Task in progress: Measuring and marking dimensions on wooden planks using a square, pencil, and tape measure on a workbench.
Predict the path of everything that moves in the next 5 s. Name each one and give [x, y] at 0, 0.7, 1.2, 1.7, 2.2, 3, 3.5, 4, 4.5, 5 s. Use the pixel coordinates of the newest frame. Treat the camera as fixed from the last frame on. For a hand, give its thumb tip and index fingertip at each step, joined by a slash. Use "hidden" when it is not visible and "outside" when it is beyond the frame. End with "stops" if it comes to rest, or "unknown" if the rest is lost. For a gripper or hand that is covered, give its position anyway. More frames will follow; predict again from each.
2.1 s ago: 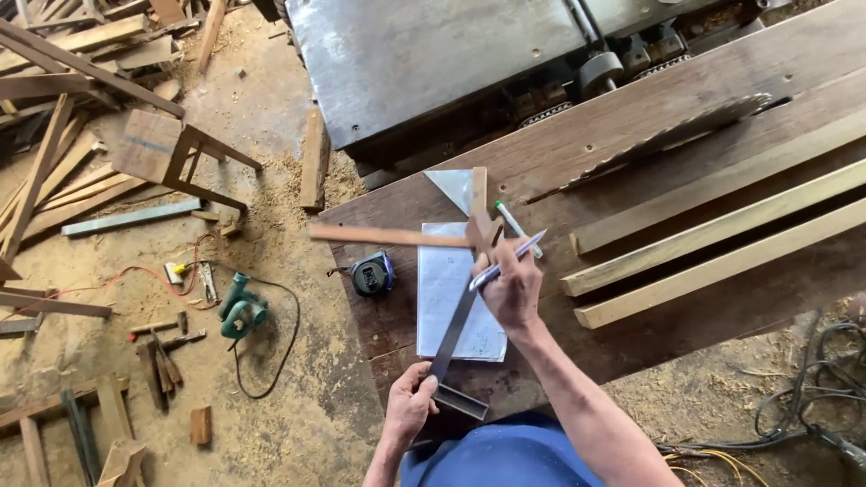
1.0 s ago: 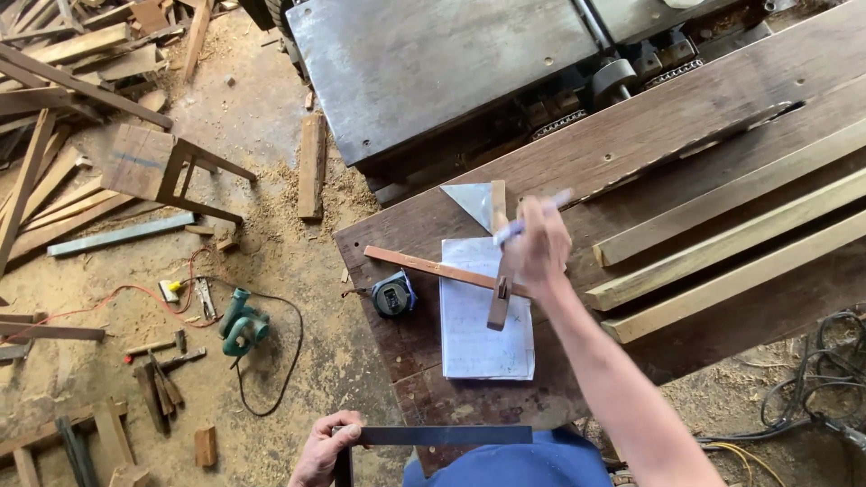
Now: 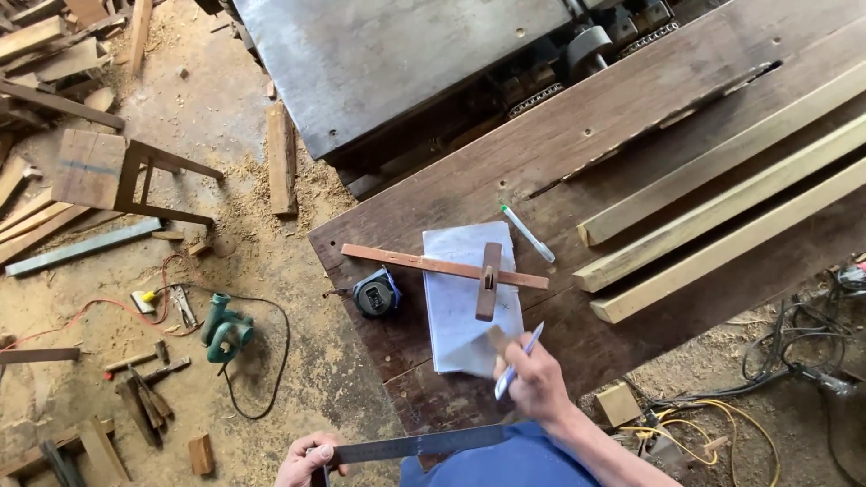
steel try square: [392, 448] [509, 363] [668, 334] [641, 349] stops
triangular miter square with wooden stock: [482, 352] [494, 320] stops
blue and white pen: [518, 361] [599, 381] [747, 310] [853, 313] outside outside outside outside stops
tape measure: [375, 295] [381, 294] [488, 326] [595, 358] [717, 244] [745, 212] [735, 219] [730, 227] stops
left hand: [329, 447]/[337, 455] [399, 319]/[386, 282] unknown
right hand: [505, 359]/[513, 376] [581, 387]/[577, 364] [739, 321]/[727, 299] [841, 345]/[821, 316] outside outside [862, 140]/outside [856, 152]/[861, 153] stops

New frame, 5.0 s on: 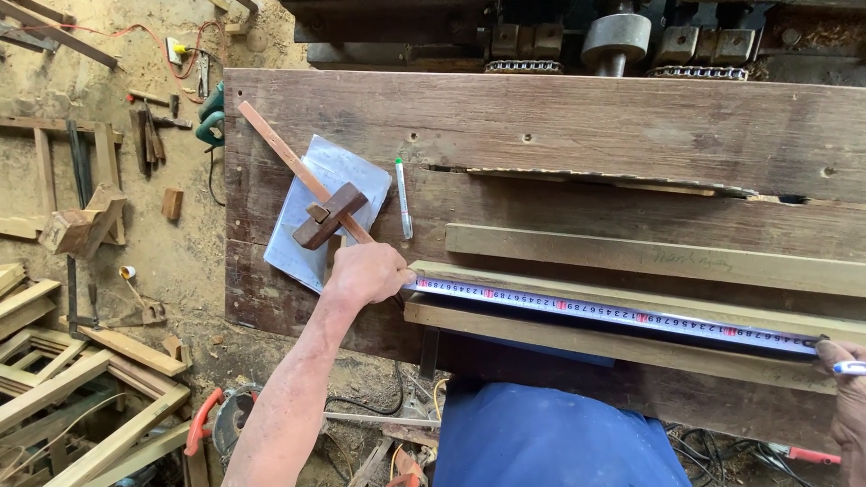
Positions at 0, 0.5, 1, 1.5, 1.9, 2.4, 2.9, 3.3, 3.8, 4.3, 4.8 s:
blue and white pen: [848, 368] outside outside outside outside outside outside outside outside stops
tape measure: [602, 313] [582, 309] [567, 305] [588, 306] [590, 308] [572, 307] [642, 358] [718, 347] [724, 347] [754, 348] [752, 345]
left hand: [413, 273]/[396, 288] [422, 273]/[399, 282] [416, 268]/[404, 279] [418, 268]/[406, 281] [421, 269]/[409, 281] [420, 268]/[404, 288] [436, 296]/[430, 297] [486, 302]/[475, 305] [492, 306]/[476, 310] [525, 306]/[501, 313] [526, 300]/[501, 303]
right hand: [819, 341]/[822, 346] outside [863, 371]/[857, 357] [851, 354]/[837, 344] [853, 351]/[838, 344] outside/[865, 362] outside outside outside outside outside

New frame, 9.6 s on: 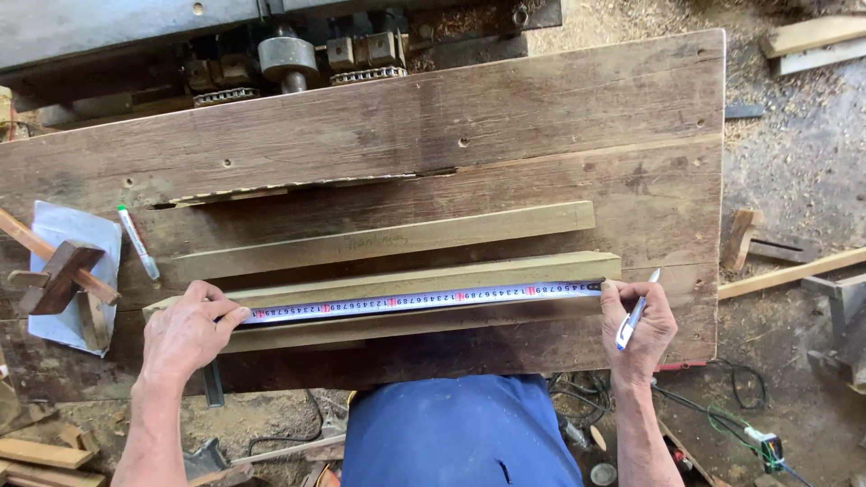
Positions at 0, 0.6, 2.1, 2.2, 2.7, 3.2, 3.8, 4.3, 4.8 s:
blue and white pen: [636, 311] [636, 306] [637, 306] [637, 306] [636, 307] [636, 306] [636, 307] [637, 305] [599, 325]
right hand: [611, 282]/[619, 296] [608, 280]/[618, 296] [608, 280]/[619, 295] [608, 280]/[618, 294] [609, 281]/[618, 295] [609, 280]/[618, 295] [610, 281]/[619, 294] [610, 280]/[619, 294] [584, 296]/[566, 269]

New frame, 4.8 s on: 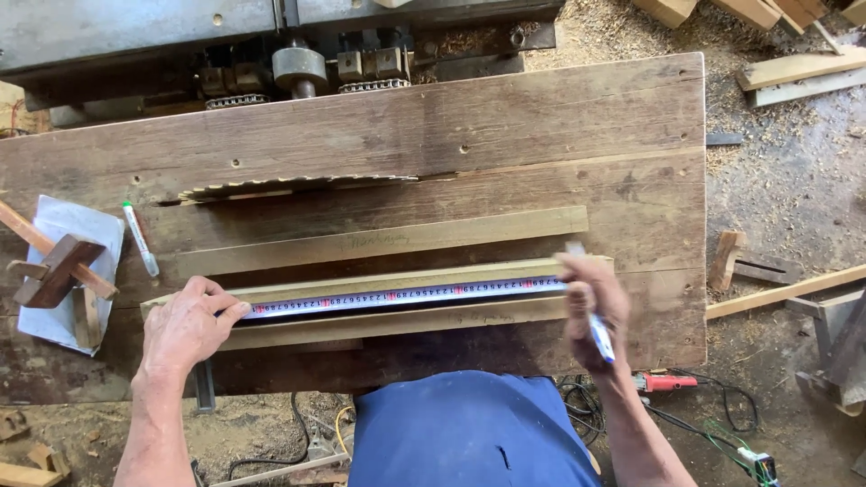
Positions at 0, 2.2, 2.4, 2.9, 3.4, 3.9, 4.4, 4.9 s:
blue and white pen: [593, 317] [494, 267] [496, 265] [489, 210] [655, 315] [552, 292] [547, 294] [529, 292]
tape measure: [413, 295] [447, 378] [443, 377] [438, 357] [459, 310] [447, 293] stops
wooden plank with handwriting: [384, 241] [383, 265] [378, 264] [367, 234] [376, 233] stops
left hand: [245, 302]/[241, 310] outside outside [365, 462]/[369, 473] [333, 321]/[326, 335] [332, 302]/[325, 313] stops
right hand: [578, 288]/[560, 265] [481, 293]/[477, 259] [483, 293]/[478, 258] [482, 243]/[472, 212] [627, 268]/[598, 239] [508, 286]/[498, 275] [503, 289]/[499, 281] [490, 289]/[487, 282]

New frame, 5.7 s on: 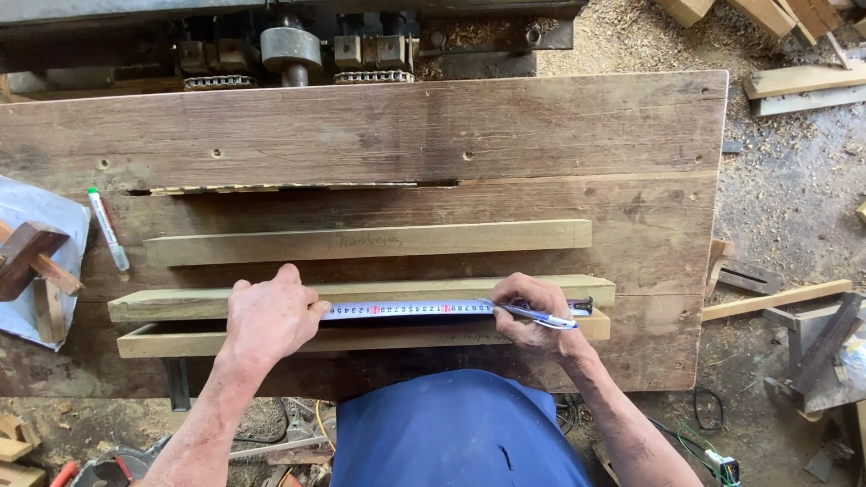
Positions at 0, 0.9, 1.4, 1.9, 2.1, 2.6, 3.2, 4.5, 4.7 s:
blue and white pen: [536, 315] [533, 315] [517, 319] [511, 318] [511, 318] [513, 317] [538, 311] [545, 318] [545, 318]
right hand: [489, 310]/[490, 304] [489, 309]/[488, 307] [474, 315]/[477, 313] [471, 310]/[474, 311] [472, 310]/[476, 311] [473, 308]/[476, 311] [492, 305]/[492, 304] [502, 309]/[504, 309] [503, 309]/[505, 309]

